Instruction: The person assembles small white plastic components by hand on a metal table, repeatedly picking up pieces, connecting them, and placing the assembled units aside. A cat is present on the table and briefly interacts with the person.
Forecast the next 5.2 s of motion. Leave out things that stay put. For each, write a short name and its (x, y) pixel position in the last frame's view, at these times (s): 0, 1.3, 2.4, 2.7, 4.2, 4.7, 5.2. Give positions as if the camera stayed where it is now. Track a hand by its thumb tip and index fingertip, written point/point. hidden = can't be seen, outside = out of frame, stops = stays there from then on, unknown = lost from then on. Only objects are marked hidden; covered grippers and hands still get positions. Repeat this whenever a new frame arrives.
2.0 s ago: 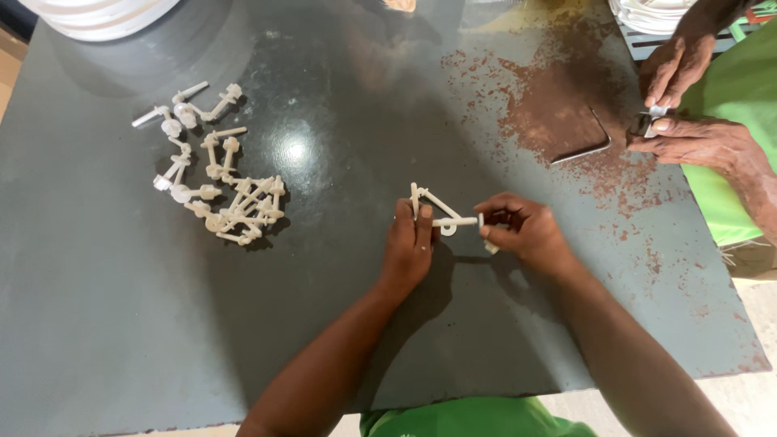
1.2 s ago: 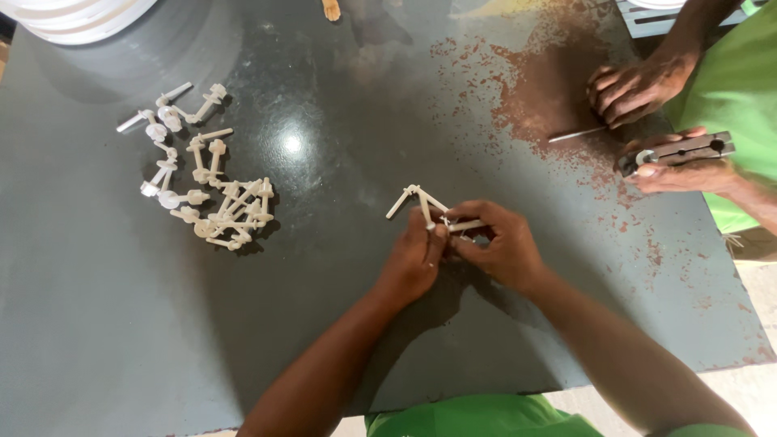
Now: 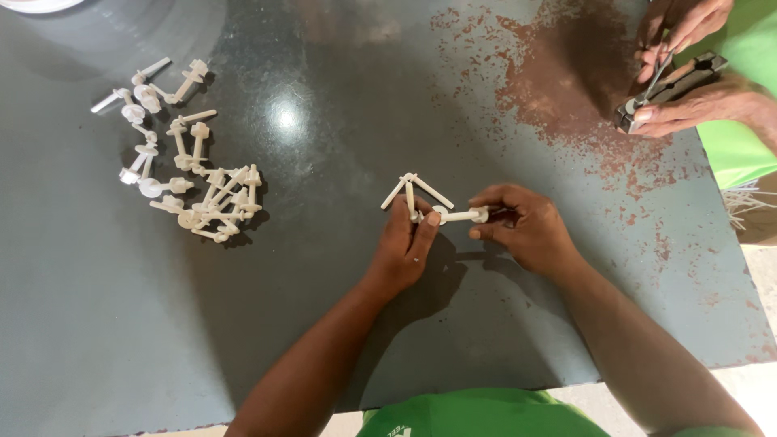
white L-shaped plastic hinge bolt: (442, 217) (443, 226) (436, 223) (438, 223) (433, 219) (418, 210) (418, 218)
white plastic nut: (480, 215) (479, 223) (477, 215) (479, 216) (475, 217) (452, 213) (458, 215)
left hand: (434, 214)/(425, 214) (435, 221)/(432, 216) (427, 218)/(427, 218) (429, 218)/(429, 218) (439, 222)/(432, 217) (398, 194)/(404, 191) (407, 202)/(414, 203)
right hand: (476, 229)/(476, 206) (475, 233)/(473, 213) (496, 225)/(488, 195) (487, 228)/(480, 197) (474, 224)/(474, 203) (504, 236)/(495, 267) (476, 226)/(457, 198)

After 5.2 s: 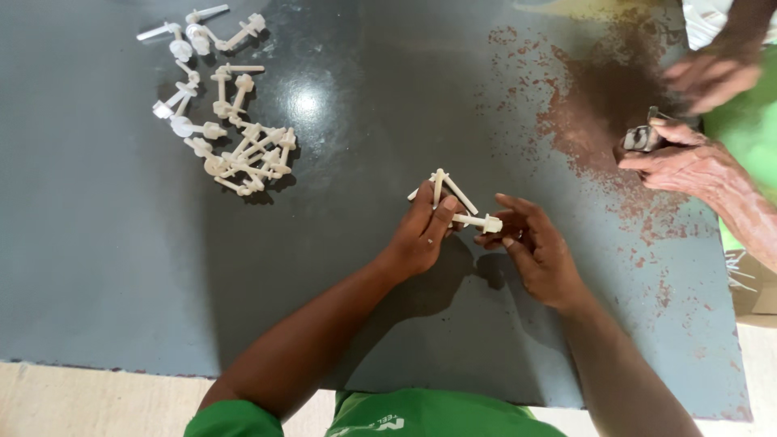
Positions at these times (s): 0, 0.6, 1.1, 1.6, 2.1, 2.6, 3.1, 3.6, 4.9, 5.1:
white L-shaped plastic hinge bolt: (455, 217) (458, 225) (486, 237) (473, 229) (457, 227) (469, 238) (481, 258) (301, 154) hidden hidden
white L-shaped plastic hinge bolt: (447, 181) (447, 181) (447, 181) (447, 181) (447, 181) (447, 181) (447, 181) (447, 181) (451, 212) (466, 223)
white plastic nut: (492, 225) (492, 235) (509, 246) (496, 235) (485, 236) (498, 252) (498, 281) hidden hidden hidden
white plastic washer: (466, 228) (466, 228) (466, 228) (466, 228) (466, 228) (466, 228) (466, 228) (466, 228) (507, 224) (501, 222)
left hand: (448, 200)/(453, 203) (457, 209)/(464, 209) (483, 235)/(474, 224) (471, 221)/(467, 213) (452, 218)/(458, 208) (467, 223)/(470, 230) (482, 242)/(485, 237) (320, 145)/(309, 138) (455, 218)/(457, 209) (469, 229)/(474, 217)
right hand: (507, 239)/(496, 208) (492, 253)/(493, 222) (523, 228)/(508, 226) (508, 231)/(498, 232) (484, 264)/(500, 231) (493, 256)/(493, 231) (499, 244)/(490, 228) (486, 250)/(492, 232) (505, 229)/(514, 210) (503, 228)/(511, 208)

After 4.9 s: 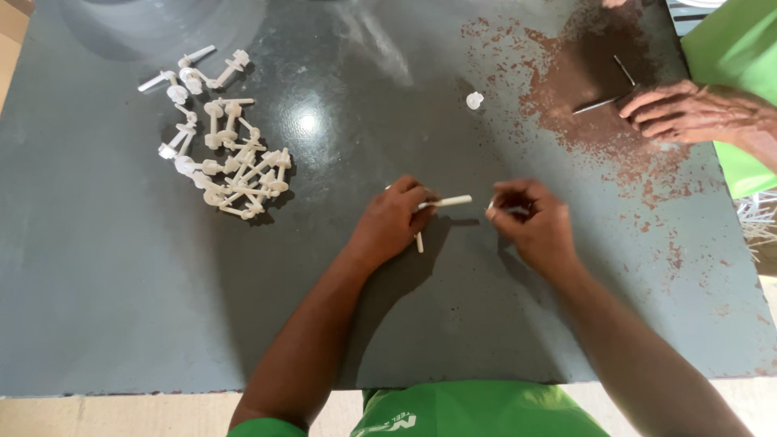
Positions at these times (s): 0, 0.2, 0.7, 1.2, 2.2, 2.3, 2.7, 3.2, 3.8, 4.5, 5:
white L-shaped plastic hinge bolt: (435, 204) (449, 213) (466, 221) (463, 232) (443, 198) (443, 199) (445, 200) (444, 200) (446, 207) (454, 217) (458, 223)
white plastic nut: (475, 101) (475, 101) (475, 101) (475, 101) (469, 192) (483, 203) (486, 214) (490, 207) (480, 211) (487, 212) (495, 217)
white plastic washer: (492, 206) (486, 205) (460, 220) (470, 221) (425, 196) (423, 197) (426, 197) (425, 197) (429, 207) hidden hidden
left hand: (435, 210)/(437, 200) (448, 218)/(452, 206) (459, 241)/(457, 199) (466, 248)/(472, 207) (436, 198)/(429, 192) (436, 196)/(429, 192) (440, 197)/(431, 195) (440, 198)/(433, 196) (445, 209)/(433, 205) (458, 219)/(446, 217) (460, 221)/(446, 226)
right hand: (487, 212)/(494, 192) (485, 211)/(491, 191) (467, 231)/(472, 212) (480, 213)/(483, 207) (469, 199)/(468, 181) (479, 211)/(486, 194) (477, 216)/(489, 200) (483, 213)/(494, 197) (486, 215)/(492, 189) (492, 211)/(484, 195) (507, 198)/(490, 196)

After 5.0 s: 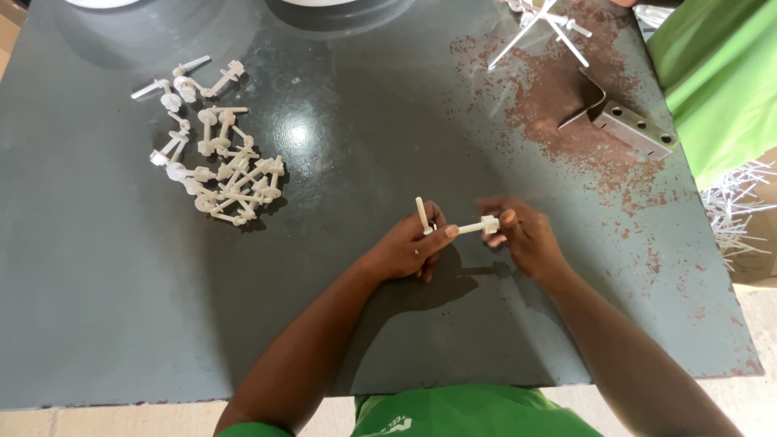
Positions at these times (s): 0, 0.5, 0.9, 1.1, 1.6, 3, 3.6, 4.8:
white L-shaped plastic hinge bolt: (453, 231) (443, 233) (451, 228) (445, 227) (434, 217) (436, 221) (436, 223) (443, 221)
white plastic nut: (489, 225) (482, 233) (484, 229) (483, 229) (476, 216) (472, 225) (474, 224) (482, 217)
left hand: (455, 228)/(441, 233) (449, 215)/(432, 221) (454, 224)/(438, 215) (444, 215)/(432, 212) (430, 205)/(420, 207) (431, 203)/(417, 207) (430, 202)/(419, 206) (440, 215)/(431, 217)
right hand: (500, 208)/(483, 207) (475, 246)/(477, 227) (474, 231)/(480, 233) (476, 238)/(480, 208) (501, 236)/(493, 209) (488, 227)/(473, 237) (474, 244)/(478, 221) (493, 238)/(498, 204)

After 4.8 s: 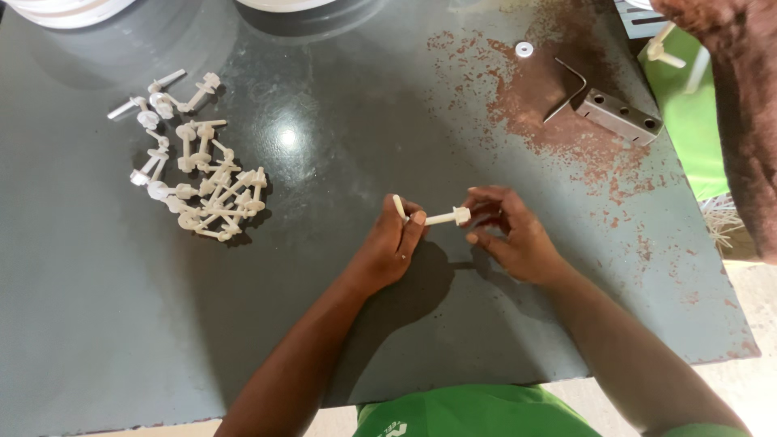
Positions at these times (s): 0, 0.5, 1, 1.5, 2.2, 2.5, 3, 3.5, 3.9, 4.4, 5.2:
white L-shaped plastic hinge bolt: (424, 221) (420, 219) (427, 226) (427, 226) (425, 224) (429, 226) (431, 230) (429, 227) (433, 232) stops
white plastic nut: (461, 216) (458, 216) (461, 226) (460, 223) (457, 220) (459, 221) (461, 228) (457, 225) (462, 229) stops
left hand: (419, 216)/(411, 218) (416, 214)/(410, 215) (423, 218)/(415, 220) (423, 218)/(413, 219) (423, 218)/(415, 221) (425, 219)/(417, 221) (426, 223)/(418, 223) (425, 222)/(418, 222) (428, 226)/(421, 224) stops
right hand: (476, 235)/(479, 200) (477, 236)/(467, 203) (465, 223)/(457, 208) (463, 221)/(458, 191) (472, 219)/(478, 214) (467, 215)/(462, 220) (463, 228)/(454, 210) (457, 242)/(461, 212) (457, 254)/(453, 221) (458, 238)/(454, 218) (458, 240)/(454, 217)

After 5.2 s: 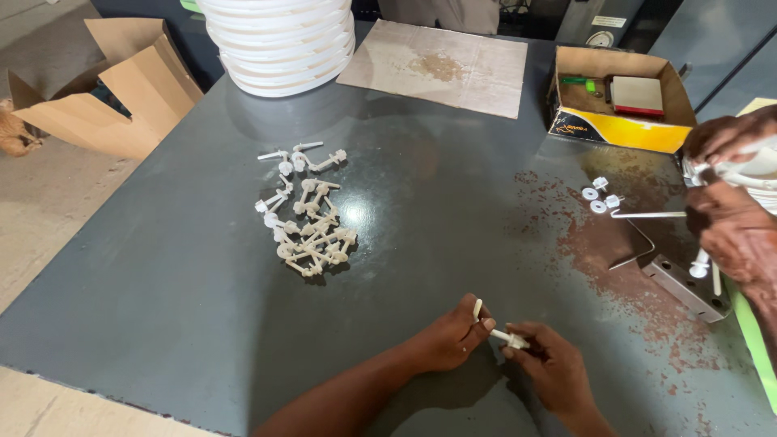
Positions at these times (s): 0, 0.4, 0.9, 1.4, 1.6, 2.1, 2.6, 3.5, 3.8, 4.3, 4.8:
white L-shaped plastic hinge bolt: (493, 331) (494, 332) (493, 331) (492, 334) (492, 335) (491, 336) (509, 339) (490, 321) (494, 333) (493, 322) (487, 338)
white plastic washer: hidden hidden hidden hidden hidden hidden hidden (484, 319) (485, 320) (487, 321) (480, 338)
left hand: (490, 322)/(481, 320) (492, 324)/(482, 321) (492, 326)/(483, 322) (490, 325)/(481, 322) (491, 325)/(482, 320) (490, 326)/(481, 323) (500, 336)/(494, 331) (437, 250)/(428, 254) (486, 331)/(489, 310) (451, 305)/(439, 278) (474, 340)/(480, 328)

